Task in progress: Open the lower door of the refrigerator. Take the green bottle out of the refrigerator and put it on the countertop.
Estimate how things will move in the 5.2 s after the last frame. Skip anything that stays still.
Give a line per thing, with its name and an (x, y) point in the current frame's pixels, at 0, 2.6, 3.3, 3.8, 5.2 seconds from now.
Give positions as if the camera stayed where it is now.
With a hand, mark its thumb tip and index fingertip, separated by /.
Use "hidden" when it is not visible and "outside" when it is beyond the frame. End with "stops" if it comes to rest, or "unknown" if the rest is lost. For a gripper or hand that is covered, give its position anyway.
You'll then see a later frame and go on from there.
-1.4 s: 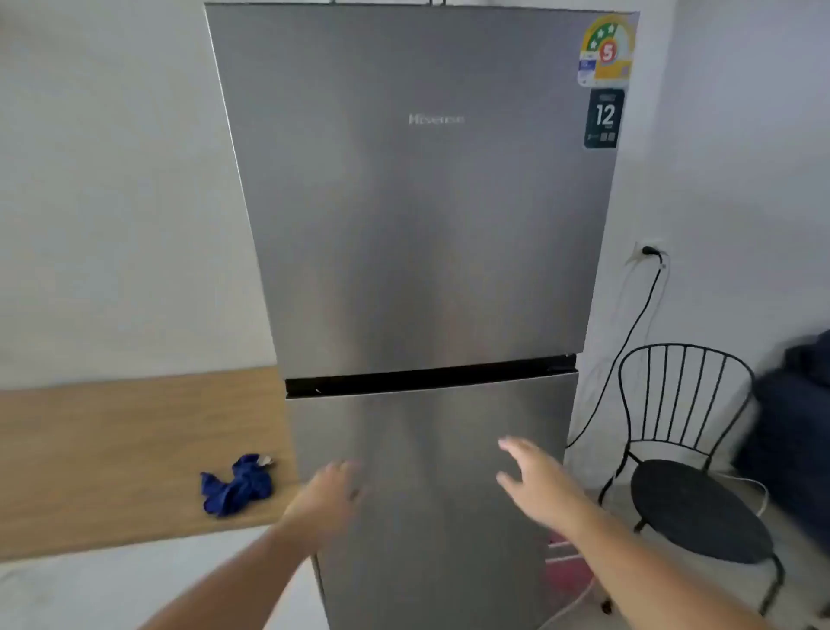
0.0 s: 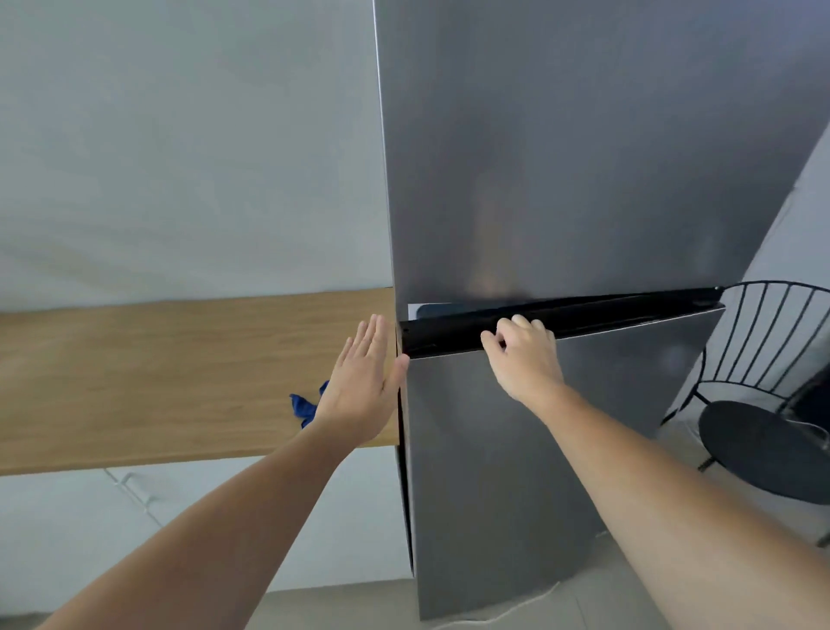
lower refrigerator door: (525, 461) (690, 462) stops
green plastic bottle: hidden (499, 355) (528, 407) (377, 355) (280, 341)
left hand: (399, 353)/(380, 315) (498, 332)/(496, 335) (498, 391)/(498, 394) (358, 350)/(384, 351) (315, 386)/(305, 361)
right hand: (493, 333)/(506, 356) (510, 380)/(505, 352) (554, 372)/(555, 379) (359, 287)/(380, 306) (303, 351)/(315, 328)

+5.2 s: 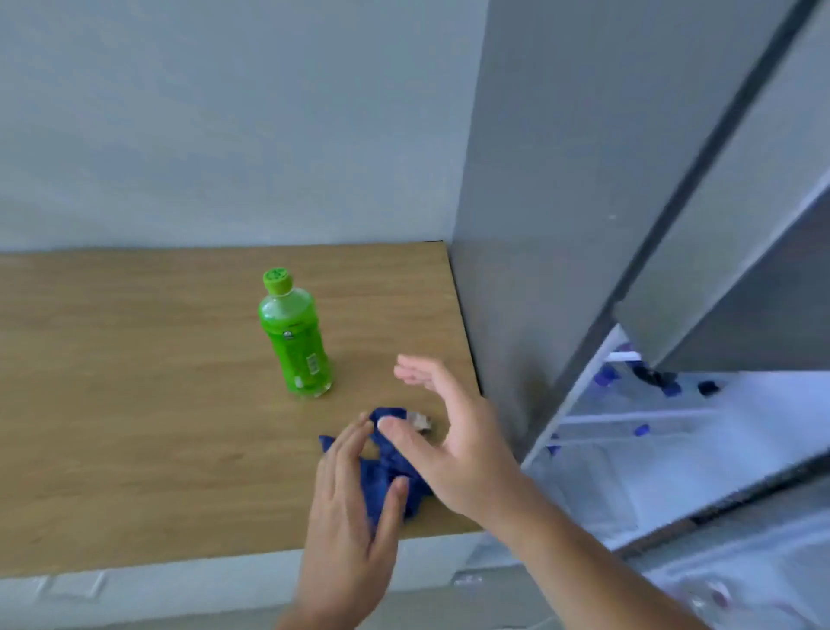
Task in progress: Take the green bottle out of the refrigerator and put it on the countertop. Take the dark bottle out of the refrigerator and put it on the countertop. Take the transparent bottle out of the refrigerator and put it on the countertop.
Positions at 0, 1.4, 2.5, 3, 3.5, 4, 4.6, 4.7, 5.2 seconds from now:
dark cola bottle with blue cap: (655, 378) (647, 353) (721, 558) (380, 476) (238, 340) (247, 350) (244, 377) stops
left hand: (401, 478)/(371, 419) (659, 349)/(653, 330) (703, 496)/(689, 503) unknown
right hand: (383, 420)/(397, 363) (643, 375)/(670, 352) (818, 588)/outside (350, 581)/(380, 438) (134, 329)/(166, 282) (149, 340)/(185, 296) (607, 496)/(616, 444) (682, 504)/(694, 458) (699, 419)/(721, 399)

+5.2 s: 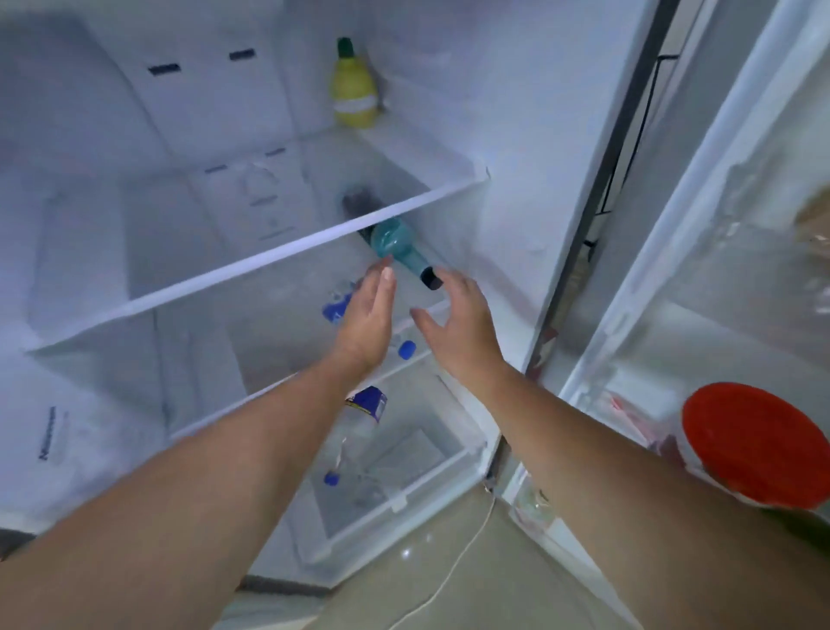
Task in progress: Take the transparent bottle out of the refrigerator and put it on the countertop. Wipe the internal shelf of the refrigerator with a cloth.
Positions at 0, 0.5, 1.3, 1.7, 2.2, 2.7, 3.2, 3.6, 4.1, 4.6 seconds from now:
transparent bottle with black label and cap: (390, 238) (392, 242) (412, 370) hidden hidden hidden outside outside stops
left hand: (387, 273)/(392, 261) (402, 255)/(398, 235) (347, 315)/(336, 323) outside/(87, 494) unknown
right hand: (415, 313)/(435, 277) (419, 286)/(417, 255) (504, 368)/(503, 364) unknown

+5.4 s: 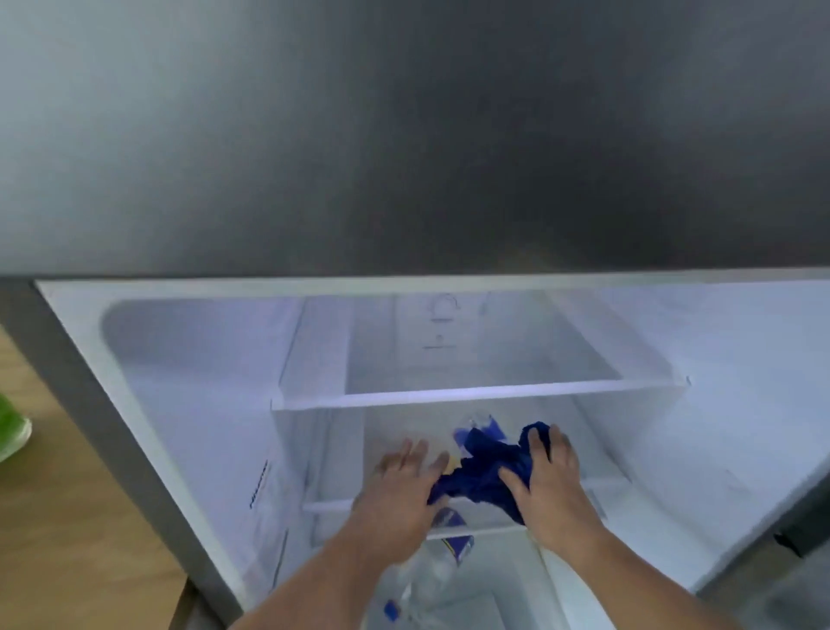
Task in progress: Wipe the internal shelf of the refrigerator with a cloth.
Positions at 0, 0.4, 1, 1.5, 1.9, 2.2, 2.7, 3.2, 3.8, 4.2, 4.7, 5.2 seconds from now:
blue cloth: (493, 470) (457, 459) (423, 473) (421, 460) (507, 388) (335, 412) (352, 442) (452, 393) (351, 424) (529, 444) (350, 420) (479, 470)
left hand: (443, 493)/(449, 445) (405, 465)/(366, 424) (407, 500)/(346, 435) (401, 509)/(348, 437) (403, 506)/(348, 437) (402, 497)/(341, 434) (399, 490)/(329, 426) (406, 504)/(340, 435) (394, 512)/(340, 441) (400, 495)/(338, 438) (398, 495)/(342, 435) (407, 495)/(346, 433)
right hand: (503, 466)/(528, 433) (444, 470)/(438, 443) (437, 485)/(421, 470) (426, 463)/(410, 458) (516, 387)/(509, 370) (351, 420)/(354, 423) (359, 451)/(353, 452) (480, 398)/(478, 401) (362, 422)/(363, 428) (547, 446)/(552, 438) (357, 408)/(344, 432) (501, 467)/(501, 476)

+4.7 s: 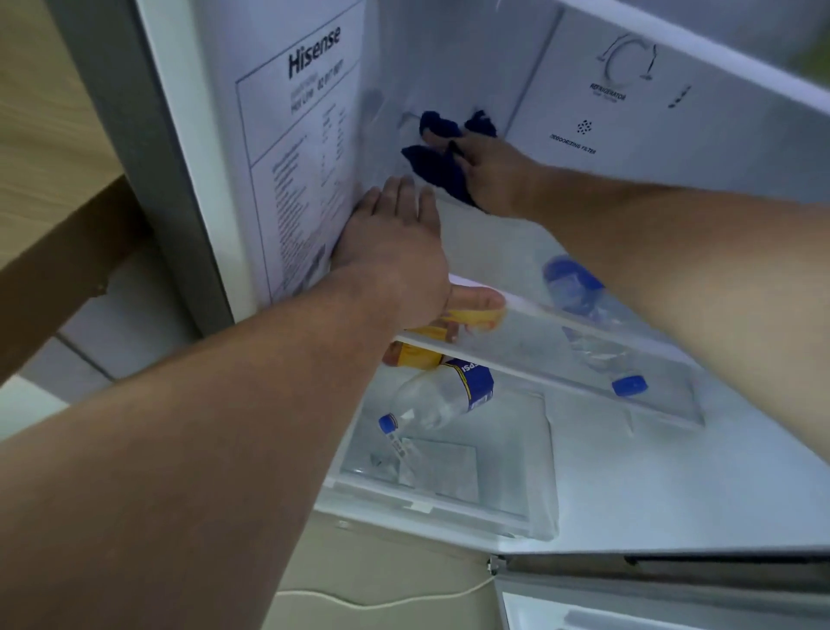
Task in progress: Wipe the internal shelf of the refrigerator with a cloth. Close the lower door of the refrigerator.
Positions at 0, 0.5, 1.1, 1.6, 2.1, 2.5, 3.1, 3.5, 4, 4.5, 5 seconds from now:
blue cloth: (447, 153) (646, 284) (550, 256) (528, 566) hidden outside outside outside stops
left hand: (479, 287)/(420, 183) (500, 287)/(426, 183) (546, 328)/(524, 219) outside/(487, 516) unknown
right hand: (446, 164)/(415, 193) (640, 308)/(622, 322) (547, 280)/(544, 225) outside/(496, 551) unknown

